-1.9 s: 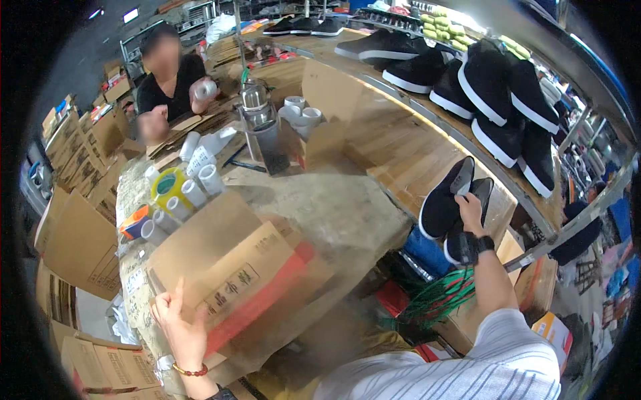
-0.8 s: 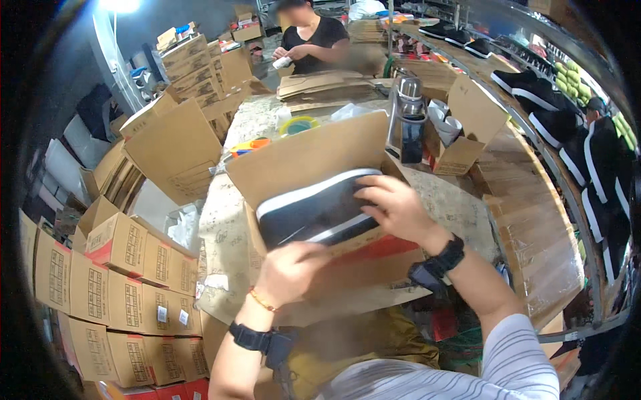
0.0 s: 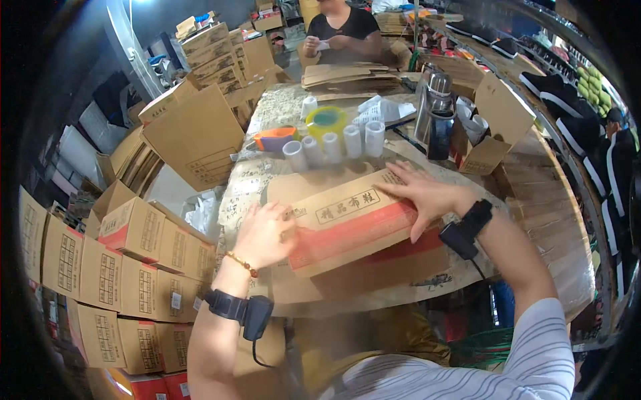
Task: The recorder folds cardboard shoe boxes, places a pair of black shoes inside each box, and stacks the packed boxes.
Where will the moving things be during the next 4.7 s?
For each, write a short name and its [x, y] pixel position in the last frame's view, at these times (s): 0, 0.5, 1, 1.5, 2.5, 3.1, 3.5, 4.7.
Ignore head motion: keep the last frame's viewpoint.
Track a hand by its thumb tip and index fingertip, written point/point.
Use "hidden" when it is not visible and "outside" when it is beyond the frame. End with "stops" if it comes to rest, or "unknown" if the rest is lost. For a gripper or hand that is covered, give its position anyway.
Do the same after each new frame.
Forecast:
brown shoe box with red stripe: [346, 218] [369, 221] [313, 294] outside hidden hidden hidden hidden
brown shoe box with red stripe: [376, 272] [376, 272] [376, 272] [376, 272] [376, 272] [357, 239] [355, 235] [313, 241]
left hand: [297, 247]/[303, 214] [345, 276]/[343, 221] [283, 369]/[235, 328] unknown
right hand: [406, 218]/[385, 176] [417, 206]/[417, 168] [418, 265]/[401, 239] outside [321, 359]/[312, 350] [420, 280]/[433, 249] [403, 281]/[418, 249] [387, 271]/[395, 245]

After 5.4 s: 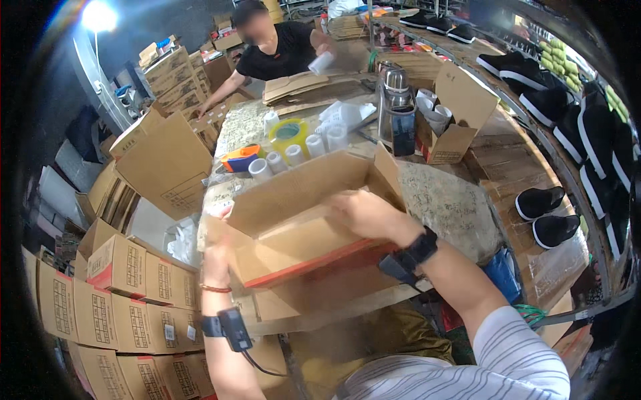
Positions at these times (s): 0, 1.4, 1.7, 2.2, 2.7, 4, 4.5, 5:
brown shoe box with red stripe: [306, 225] [322, 227] [320, 228] [321, 211] [317, 209] [333, 220] [351, 234] [152, 394]
black shoe with white sole edge: [540, 202] [532, 205] [525, 199] [454, 220] [349, 224] hidden hidden hidden
black shoe with white sole edge: [556, 230] [545, 229] [534, 226] [513, 202] [450, 193] hidden hidden hidden
left hand: [238, 233]/[227, 210] [286, 252]/[276, 222] [284, 253]/[276, 222] [351, 271]/[348, 250] [324, 250]/[335, 230] [308, 261]/[297, 214] [326, 293]/[324, 261] outside
right hand: [331, 219]/[327, 212] [555, 203]/[560, 204] [541, 183]/[538, 191] [488, 224]/[476, 212] [430, 218]/[439, 200] [384, 229]/[344, 191] [414, 200]/[399, 191] [297, 363]/[252, 321]

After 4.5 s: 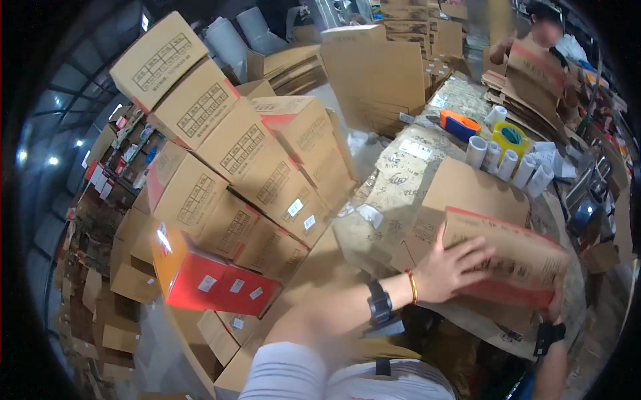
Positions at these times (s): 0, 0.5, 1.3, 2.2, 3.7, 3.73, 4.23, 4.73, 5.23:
brown shoe box with red stripe: [501, 258] [239, 248] hidden hidden hidden hidden hidden hidden hidden
brown shoe box with red stripe: [466, 205] [466, 205] [466, 205] [494, 246] [514, 247] [520, 246] [527, 251] [393, 124] [388, 123]
left hand: [458, 286]/[485, 262] [310, 332]/[314, 309] [156, 181]/[111, 178] [403, 262]/[395, 231] [465, 222]/[474, 185] [470, 218]/[476, 182] [483, 245]/[504, 211] [383, 183]/[377, 175] [417, 157]/[415, 146]
right hand: [556, 274]/[550, 258] [420, 324]/[407, 262] [482, 324]/[482, 316] [521, 315]/[543, 294] [543, 243]/[559, 224] [549, 243]/[565, 224] [566, 333]/[570, 327] [499, 388]/[503, 383] outside

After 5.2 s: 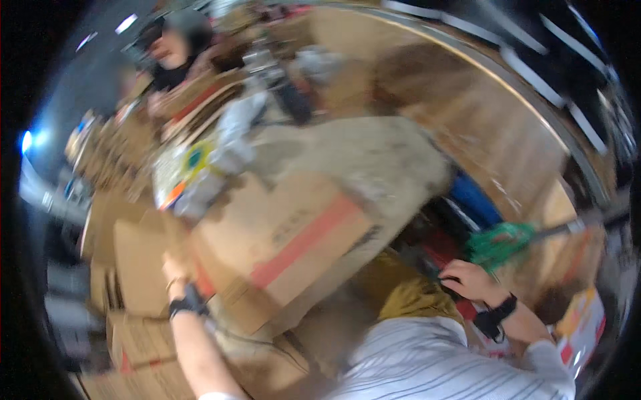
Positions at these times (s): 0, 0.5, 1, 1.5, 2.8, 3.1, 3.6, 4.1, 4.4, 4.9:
brown shoe box with red stripe: [155, 260] [169, 255] stops
white and red shoe box: hidden [491, 328] [476, 324] [468, 328] [485, 283] [500, 119] [257, 256] [252, 248] [219, 267] [212, 230]
left hand: [193, 245]/[186, 240] [359, 263]/[368, 251] [394, 273]/[401, 264] [391, 274]/[398, 263] [365, 302]/[370, 295] [361, 316]/[356, 302] [252, 304]/[232, 298] [245, 303]/[225, 297] [240, 318]/[177, 316] [186, 226]/[189, 217]
right hand: [451, 283]/[449, 277] [452, 314]/[452, 311] [467, 342]/[483, 328] [470, 335]/[487, 321] [529, 305]/[545, 294] [599, 184]/[604, 140] [350, 223]/[348, 231] [352, 230]/[350, 193] [346, 232]/[333, 188] [256, 213]/[244, 183]

